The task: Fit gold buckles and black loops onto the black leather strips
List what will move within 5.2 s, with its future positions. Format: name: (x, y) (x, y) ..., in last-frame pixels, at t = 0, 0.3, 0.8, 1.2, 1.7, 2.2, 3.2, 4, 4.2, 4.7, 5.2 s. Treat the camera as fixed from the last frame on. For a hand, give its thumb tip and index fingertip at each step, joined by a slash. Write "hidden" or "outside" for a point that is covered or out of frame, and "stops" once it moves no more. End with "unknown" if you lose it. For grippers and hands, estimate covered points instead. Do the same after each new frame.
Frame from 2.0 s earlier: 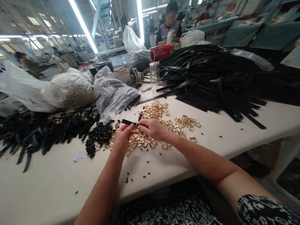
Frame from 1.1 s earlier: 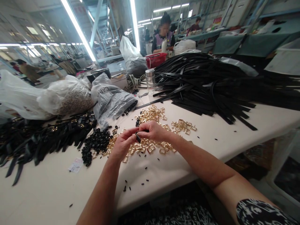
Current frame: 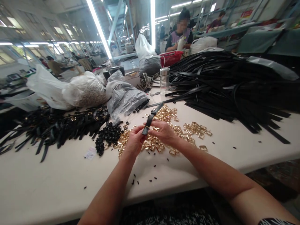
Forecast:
black leather strip with gold buckle: (150, 118) (149, 110) (149, 107) (147, 109) (142, 115) (140, 116) (142, 129) (139, 119) (143, 121) (139, 118) (135, 133)
small black loop: hidden hidden hidden (128, 119) (141, 125) (143, 125) (148, 135) (148, 129) (148, 129) (145, 125) (144, 137)
left hand: (146, 130)/(145, 127) (151, 130)/(151, 130) (124, 122)/(128, 121) (129, 122)/(130, 120) (141, 126)/(138, 127) (142, 127)/(140, 127) (147, 137)/(146, 134) (147, 132)/(145, 129) (148, 132)/(147, 129) (144, 128)/(143, 127) (144, 132)/(145, 134)
right hand: (145, 131)/(143, 127) (148, 126)/(144, 126) (152, 120)/(152, 125) (151, 122)/(153, 127) (148, 128)/(152, 132) (148, 128)/(151, 134) (152, 137)/(157, 140) (148, 132)/(149, 136) (149, 134)/(147, 135) (146, 130)/(148, 133) (148, 140)/(148, 143)

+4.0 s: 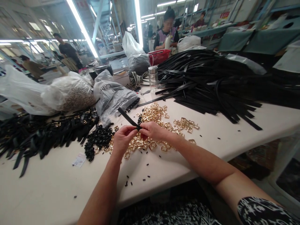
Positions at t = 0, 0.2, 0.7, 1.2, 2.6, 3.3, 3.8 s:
black leather strip with gold buckle: (129, 119) (133, 120) (128, 118) (125, 134) (103, 123) hidden hidden
small black loop: (138, 128) (139, 128) (136, 125) (135, 136) (110, 122) hidden hidden
left hand: (138, 131)/(136, 128) (139, 131)/(138, 129) (134, 128)/(134, 126) (134, 132)/(136, 133) (105, 119)/(104, 122) (142, 133)/(135, 122) (144, 134)/(140, 123)
right hand: (139, 131)/(141, 135) (140, 133)/(139, 134) (137, 129)/(139, 132) (139, 139)/(139, 142) (151, 111)/(150, 111) (158, 106)/(156, 108) (171, 100)/(169, 99)

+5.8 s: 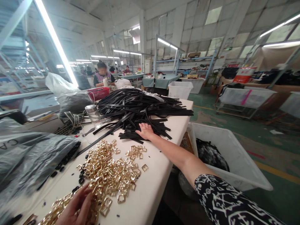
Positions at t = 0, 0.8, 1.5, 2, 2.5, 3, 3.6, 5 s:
bunch of short black leather strips: (140, 134) (134, 138) stops
black leather strip: hidden (111, 146) (88, 184) (72, 167) (87, 187) (95, 183) stops
small black loop: hidden hidden hidden hidden (59, 202) (73, 197) (76, 197) (78, 193)
left hand: (92, 196)/(89, 187) (69, 200)/(66, 189) (68, 200)/(60, 189) (60, 203)/(52, 206) (56, 203)/(58, 199) (72, 197)/(70, 199) (75, 199)/(71, 198) (75, 197)/(78, 200)
right hand: (136, 131)/(139, 125) (106, 141)/(105, 138) (85, 193)/(83, 185) (92, 158)/(84, 157) (90, 179)/(97, 182) (82, 196)/(82, 189) stops

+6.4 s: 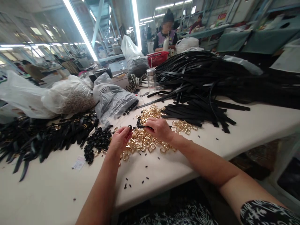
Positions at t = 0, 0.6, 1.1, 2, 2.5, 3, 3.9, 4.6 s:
black leather strip: (150, 128) (148, 130) (147, 133) (154, 119) (152, 121) (146, 129) (145, 128) (146, 132)
small black loop: (130, 128) (137, 130) hidden hidden hidden hidden hidden hidden
gold buckle: hidden hidden hidden hidden hidden (129, 118) (140, 128) (137, 129)
left hand: (129, 127)/(128, 129) (138, 131)/(136, 130) (144, 135)/(140, 135) (118, 125)/(117, 125) (118, 131)/(116, 130) (131, 118)/(129, 117) (139, 128)/(138, 127) (139, 130)/(138, 127)
right hand: (145, 127)/(146, 128) (142, 131)/(145, 132) (141, 137)/(138, 128) (152, 119)/(151, 120) (151, 121)/(149, 122) (146, 129)/(147, 132) (144, 129)/(145, 132) (144, 135)/(145, 138)

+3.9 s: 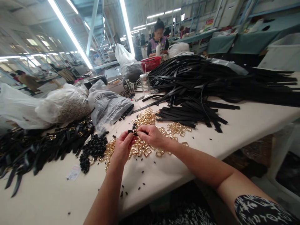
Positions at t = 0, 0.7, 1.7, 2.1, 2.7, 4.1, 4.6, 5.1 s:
black leather strip: (139, 133) (140, 136) (138, 135) (138, 134) (141, 134) (135, 126) (129, 115) (131, 113)
gold buckle: (135, 133) (132, 134) (135, 134) (131, 134) (136, 134) (134, 133) (136, 130) (141, 125)
left hand: (133, 134)/(133, 132) (133, 135)/(132, 132) (135, 136)/(133, 135) (130, 134)/(128, 133) (135, 135)/(134, 132) (134, 135)/(133, 134) (140, 135)/(140, 134) (104, 134)/(106, 132)
right hand: (138, 133)/(139, 137) (138, 140)/(139, 143) (136, 135)/(143, 140) (139, 135)/(143, 139) (138, 136)/(139, 137) (135, 139)/(134, 134) (135, 132)/(133, 132) (138, 126)/(140, 128)

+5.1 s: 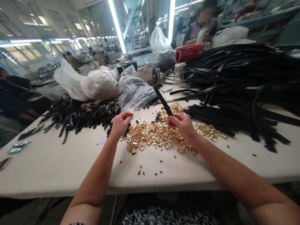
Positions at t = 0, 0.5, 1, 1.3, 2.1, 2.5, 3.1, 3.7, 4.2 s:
black leather strip: (164, 103) (162, 107) (157, 110) (156, 112) (156, 111) (151, 118) (149, 118) (132, 111) hidden
small black loop: hidden (143, 118) (159, 121) (159, 122) (161, 122) (157, 122) (160, 124) (141, 113) hidden
left hand: (132, 117)/(134, 116) (144, 120)/(146, 119) (161, 122)/(158, 119) (159, 121)/(156, 120) (162, 126)/(161, 124) (156, 119)/(154, 119) (160, 123)/(159, 122) (140, 111)/(138, 115) (104, 94)/(109, 98)
right hand: (169, 116)/(168, 119) (166, 119)/(168, 123) (163, 124)/(163, 127) (162, 125)/(164, 129) (162, 126)/(161, 126) (163, 127)/(165, 132) (162, 127)/(163, 131) (175, 113)/(172, 112) (173, 114)/(172, 117)

